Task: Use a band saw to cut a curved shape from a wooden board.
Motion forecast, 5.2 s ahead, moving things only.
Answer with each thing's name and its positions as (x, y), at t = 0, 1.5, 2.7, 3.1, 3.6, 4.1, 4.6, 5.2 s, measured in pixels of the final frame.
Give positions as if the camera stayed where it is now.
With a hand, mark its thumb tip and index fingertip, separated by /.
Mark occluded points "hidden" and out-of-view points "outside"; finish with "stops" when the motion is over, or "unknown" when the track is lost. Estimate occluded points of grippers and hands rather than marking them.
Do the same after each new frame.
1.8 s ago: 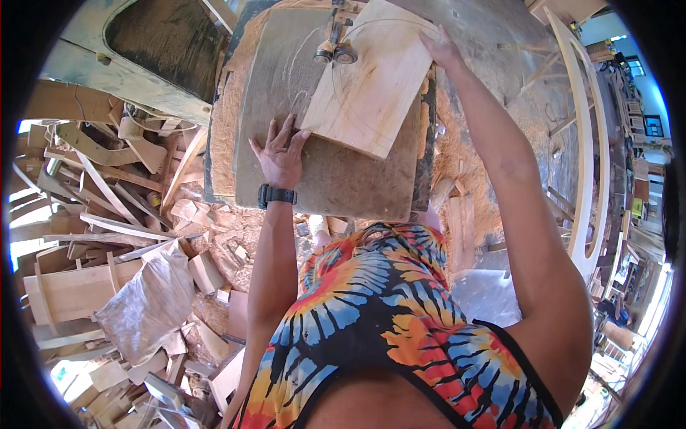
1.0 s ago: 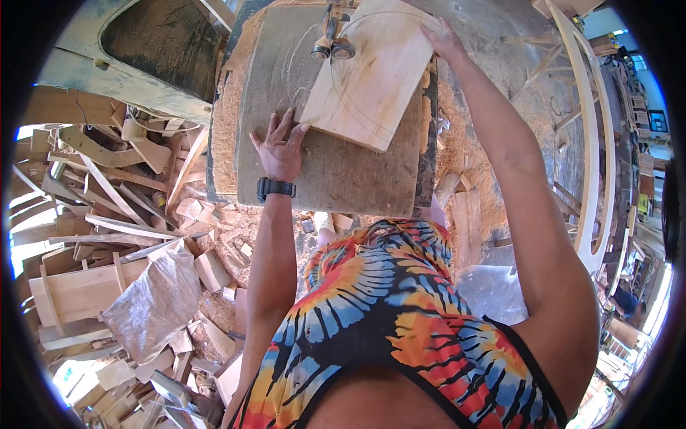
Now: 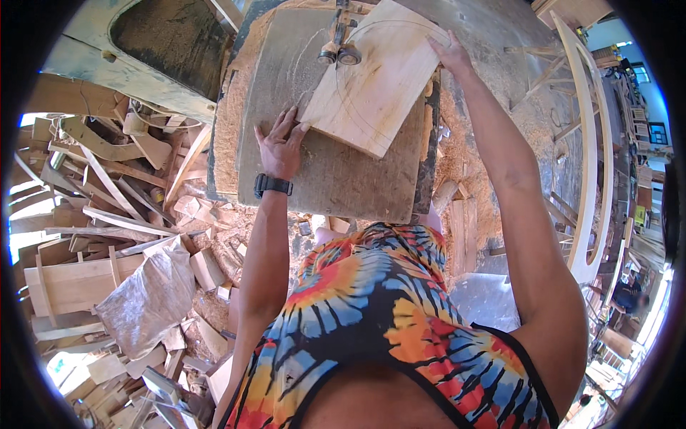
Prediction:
left hand: (306, 125)/(295, 109) (304, 118)/(294, 102) (302, 112)/(294, 96) (304, 107)/(295, 90) (300, 107)/(291, 91) (301, 102)/(291, 86) (301, 101)/(292, 84) (300, 96)/(292, 80)
right hand: (427, 40)/(452, 29) (428, 41)/(454, 30) (434, 46)/(458, 39) (439, 47)/(465, 40) (435, 48)/(460, 42) (437, 49)/(463, 40) stops

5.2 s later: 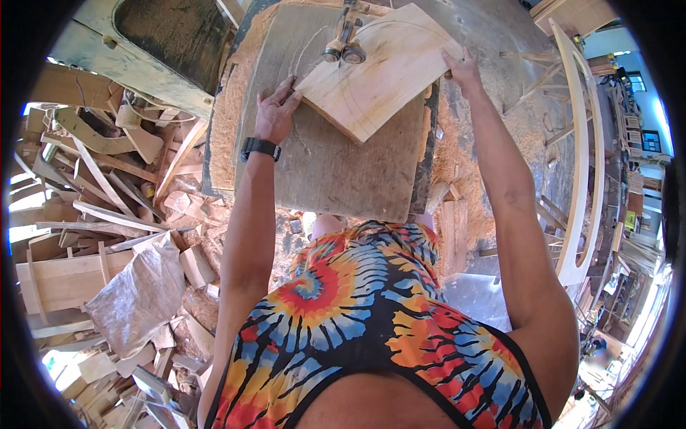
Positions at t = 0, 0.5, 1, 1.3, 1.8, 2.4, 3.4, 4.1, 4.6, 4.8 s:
right hand: (440, 52)/(466, 48) (440, 56)/(465, 52) (446, 57)/(471, 55) (445, 58)/(472, 55) (447, 58)/(472, 58) (448, 62)/(474, 59) (451, 67)/(474, 66) stops

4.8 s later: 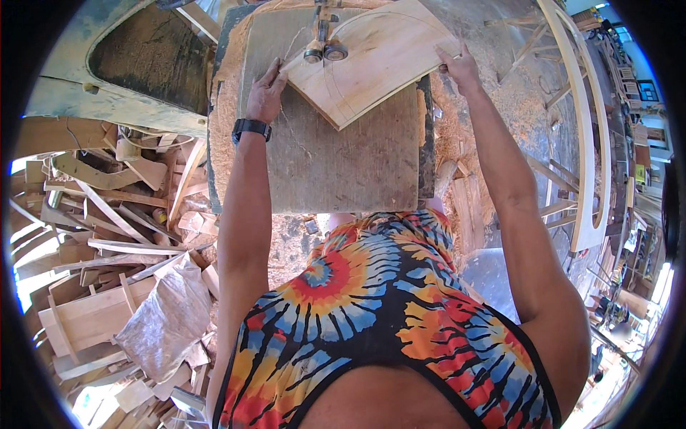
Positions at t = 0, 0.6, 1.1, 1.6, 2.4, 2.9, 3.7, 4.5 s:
left hand: (285, 72)/(277, 59) (290, 76)/(279, 57) (294, 85)/(280, 58) (295, 84)/(280, 57) (293, 84)/(278, 60) (292, 83)/(280, 58) (292, 79)/(279, 52) (293, 77)/(277, 49)
right hand: (435, 49)/(460, 44) (437, 64)/(460, 35) (430, 75)/(421, 29) unknown

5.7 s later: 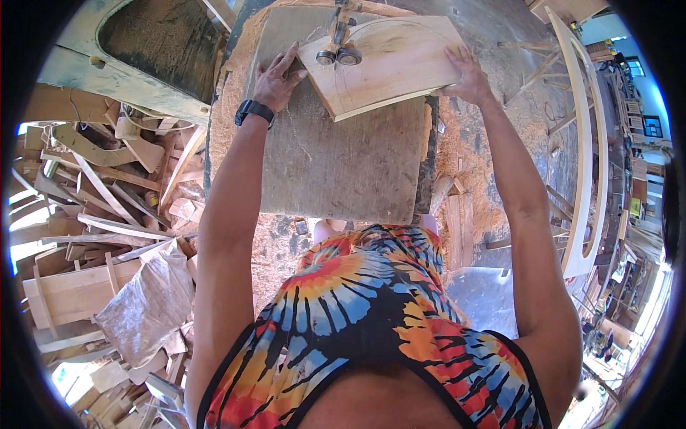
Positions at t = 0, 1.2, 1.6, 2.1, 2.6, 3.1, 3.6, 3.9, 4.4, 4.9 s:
left hand: (307, 72)/(295, 42) (309, 67)/(301, 43) (312, 65)/(304, 41) (312, 62)/(304, 37) (313, 63)/(307, 38) (313, 59)/(306, 35) (315, 55)/(310, 32) stops
right hand: (441, 92)/(447, 48) (441, 96)/(449, 52) (443, 98)/(452, 54) (442, 96)/(452, 52) (443, 100)/(453, 55) (443, 100)/(454, 56) stops

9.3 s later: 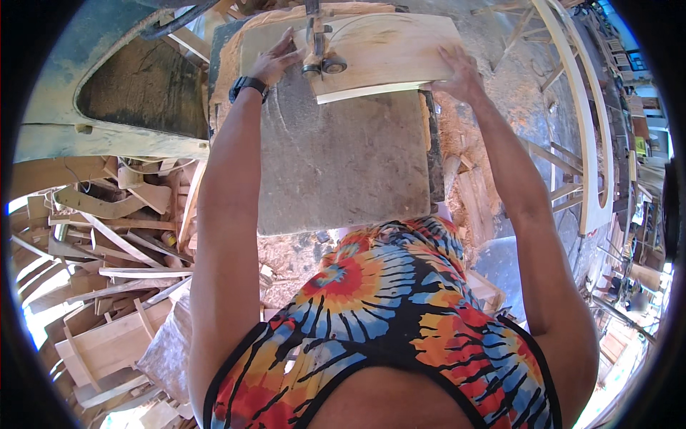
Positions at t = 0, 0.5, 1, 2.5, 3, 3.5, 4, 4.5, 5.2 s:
light wooden board with curved pencil lines: (377, 51) (378, 51) (378, 50) (384, 49) (386, 49) (385, 49) (384, 47) (383, 47) (379, 28)
left hand: (297, 49)/(291, 29) (300, 49)/(290, 28) (298, 46)/(288, 26) (304, 41)/(296, 22) (309, 40)/(297, 20) (306, 39)/(296, 21) (305, 38)/(295, 20) (305, 35)/(295, 15) (208, 212)/(206, 202)
right hand: (426, 89)/(441, 47) (426, 85)/(438, 46) (426, 84)/(438, 44) (428, 86)/(440, 46) (431, 87)/(443, 47) (427, 87)/(444, 50) (428, 86)/(443, 48) (426, 83)/(444, 46) (408, 67)/(431, 39)

